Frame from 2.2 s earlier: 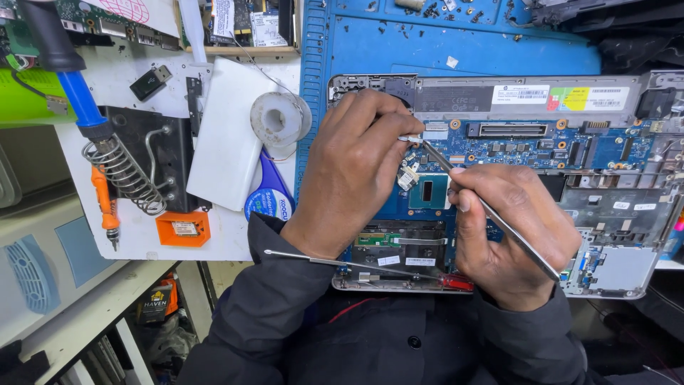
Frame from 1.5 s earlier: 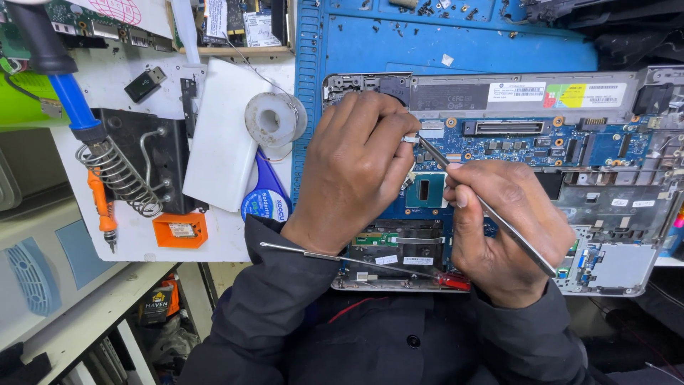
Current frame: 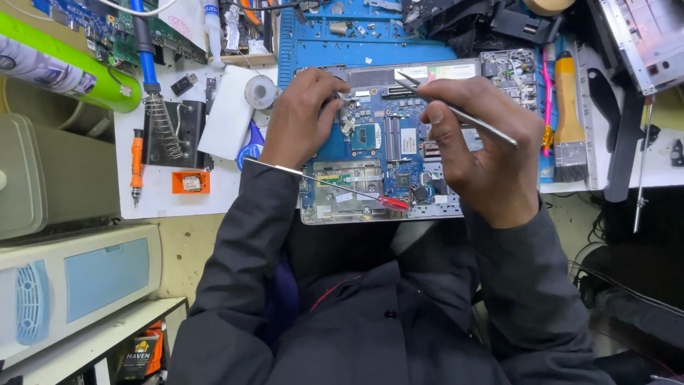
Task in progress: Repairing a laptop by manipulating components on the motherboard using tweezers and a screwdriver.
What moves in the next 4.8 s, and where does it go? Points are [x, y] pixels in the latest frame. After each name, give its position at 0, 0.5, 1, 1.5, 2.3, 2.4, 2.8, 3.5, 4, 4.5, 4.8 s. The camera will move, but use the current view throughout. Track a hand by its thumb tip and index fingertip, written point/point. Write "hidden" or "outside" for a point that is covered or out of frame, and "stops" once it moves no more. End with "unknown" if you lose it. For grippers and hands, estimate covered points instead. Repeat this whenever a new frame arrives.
metal tweezers: [457, 111] [380, 177] [381, 176] [381, 182] [383, 187] [384, 187] stops
display cable with connector: [347, 125] [345, 125] [347, 124] [349, 125] [350, 121] [350, 117] [364, 92] [318, 69] [312, 70] [317, 68] [357, 77]
left hand: [339, 102]/[345, 91] [345, 99]/[350, 98] [348, 98]/[354, 92] [342, 104]/[355, 101] [347, 119]/[349, 115] [348, 113]/[351, 109] [358, 88]/[360, 86] [317, 67]/[324, 69] [314, 70]/[318, 68] [315, 64]/[319, 65] [338, 82]/[339, 68]
right hand: [430, 108]/[422, 94] [365, 201]/[365, 178] [366, 199]/[364, 182] [367, 202]/[366, 188] [370, 198]/[370, 192] [371, 198]/[370, 191] [374, 193]/[372, 187] [377, 185]/[375, 184] [384, 184]/[376, 185] stops

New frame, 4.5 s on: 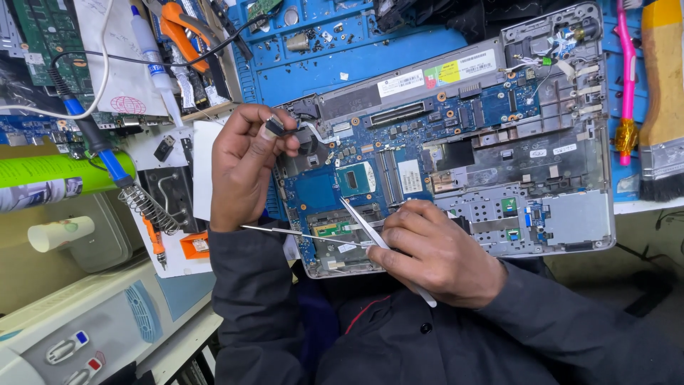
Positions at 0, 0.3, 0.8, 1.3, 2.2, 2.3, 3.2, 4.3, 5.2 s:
metal tweezers: [385, 248] [385, 250] [403, 253] [400, 246] stops
display cable with connector: [274, 127] [321, 132] [316, 134] [337, 142] [344, 145] [344, 144] [340, 133] [332, 140] [334, 141]
left hand: [269, 126]/[276, 121] [298, 146]/[296, 127] [312, 140]/[315, 120] [336, 144]/[333, 137] [349, 155]/[344, 146] [346, 154]/[341, 145] [340, 132]/[336, 125] [332, 122]/[332, 127] [332, 126]/[336, 130]
right hand: [379, 254]/[372, 253] [378, 255]/[371, 256] [388, 262]/[380, 262] [385, 262]/[380, 252] [385, 263]/[380, 252] [385, 263]/[381, 252] [389, 262]/[378, 249] stops

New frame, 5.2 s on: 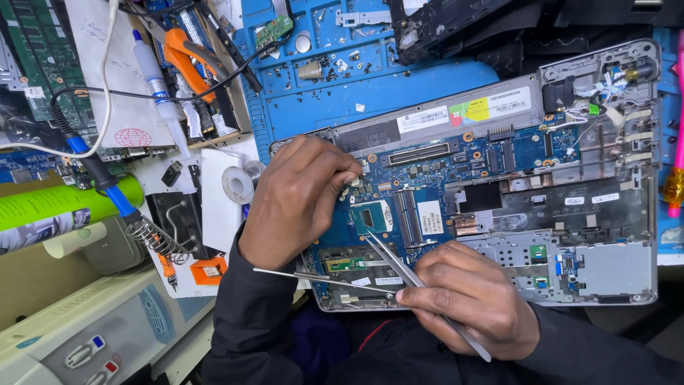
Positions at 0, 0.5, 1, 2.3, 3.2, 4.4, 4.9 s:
metal tweezers: [424, 293] [423, 293] [424, 292] [427, 282] [638, 338] hidden hidden
display cable with connector: [352, 184] [361, 176] [361, 173] [354, 171] [358, 175] stops
red-handled screwdriver: [356, 287] [355, 286] [356, 284] [343, 275] stops
left hand: [349, 169]/[353, 171] [361, 169]/[356, 167] [358, 172]/[356, 161] [354, 200]/[352, 170] [361, 204]/[355, 176] [364, 198]/[360, 170] [356, 180]/[353, 165]
right hand: [412, 310]/[399, 296] [411, 310]/[398, 296] [410, 308]/[398, 294] [419, 301]/[426, 284] [658, 314]/[628, 329] [381, 194]/[378, 171] [375, 191]/[373, 172]

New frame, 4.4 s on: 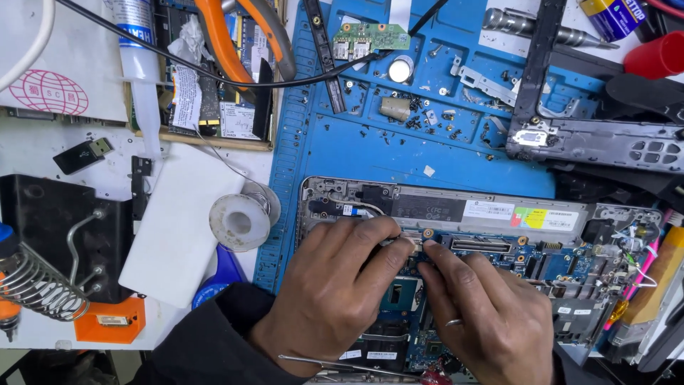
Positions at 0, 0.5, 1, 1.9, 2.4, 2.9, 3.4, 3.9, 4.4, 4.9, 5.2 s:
left hand: [404, 272]/[412, 240] [409, 253]/[407, 232] [409, 260]/[410, 236] [411, 256]/[408, 238] [408, 273]/[405, 252] [411, 263]/[407, 248] [414, 257]/[414, 237] [419, 257]/[409, 243] [418, 260]/[409, 242] [417, 269]/[412, 244] [419, 273]/[415, 245]
right hand: [421, 269]/[429, 246] [417, 265]/[425, 245] [414, 267]/[425, 244] [418, 276]/[426, 244] [423, 281]/[422, 247] [425, 285]/[428, 250] [419, 272]/[428, 248] [419, 273]/[424, 246] [416, 272]/[424, 246] [420, 290]/[424, 247] [412, 295]/[421, 244]

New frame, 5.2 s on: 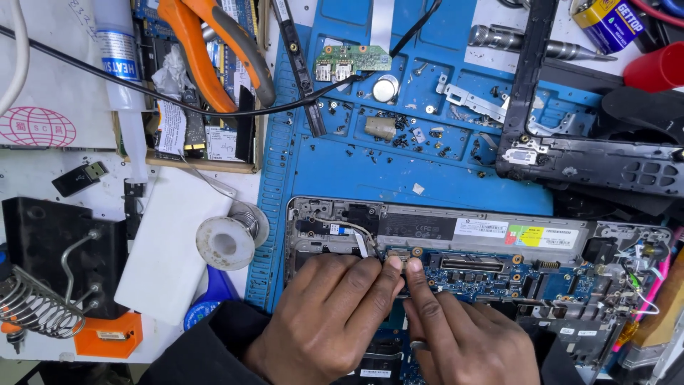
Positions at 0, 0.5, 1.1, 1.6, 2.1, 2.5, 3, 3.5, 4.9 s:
metal tweezers: hidden hidden hidden hidden [592, 381] [525, 341] [525, 324] [503, 326] [483, 317]
left hand: [404, 294]/[400, 266] [408, 290]/[397, 272] [403, 288]/[397, 265] [395, 305]/[403, 276] [399, 311]/[403, 278] [392, 311]/[402, 279] [399, 311]/[404, 275] [397, 308]/[402, 274] [398, 312]/[406, 279]
right hand: [404, 313]/[411, 262] [395, 313]/[410, 261] [390, 313]/[406, 264] [550, 357]/[522, 275] outside/[539, 315] [464, 321]/[484, 287] [436, 313]/[436, 287] [418, 316]/[413, 295] [420, 302]/[401, 284]

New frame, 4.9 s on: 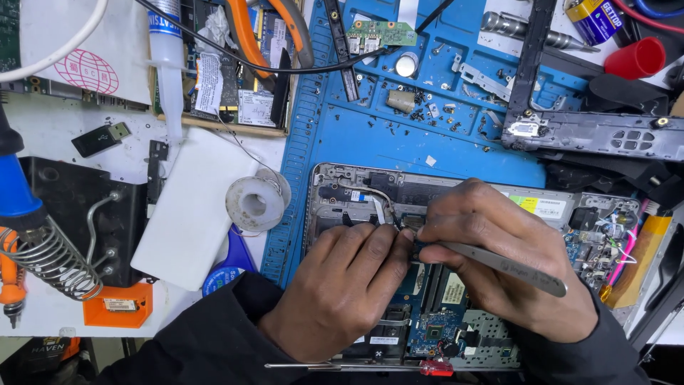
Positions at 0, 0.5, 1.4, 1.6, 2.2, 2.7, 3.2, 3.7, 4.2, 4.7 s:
metal tweezers: [492, 260] [491, 266] [521, 250] [551, 276] [534, 284] [526, 288] [518, 297] [530, 253] [509, 249] [501, 279]
left hand: [405, 274]/[414, 243] [405, 273]/[413, 241] [408, 279]/[412, 239] [406, 272]/[412, 239] [401, 260]/[420, 237] [406, 261]/[420, 234] [407, 263]/[419, 233] [404, 274]/[418, 242] stops
right hand: [434, 254]/[418, 237] [426, 254]/[418, 243] [448, 248]/[441, 232] [476, 251]/[464, 234] [474, 263]/[471, 257] [473, 258]/[466, 258] [464, 270]/[464, 262] [465, 248]/[466, 233] [448, 245]/[443, 235] [447, 268]/[441, 252]

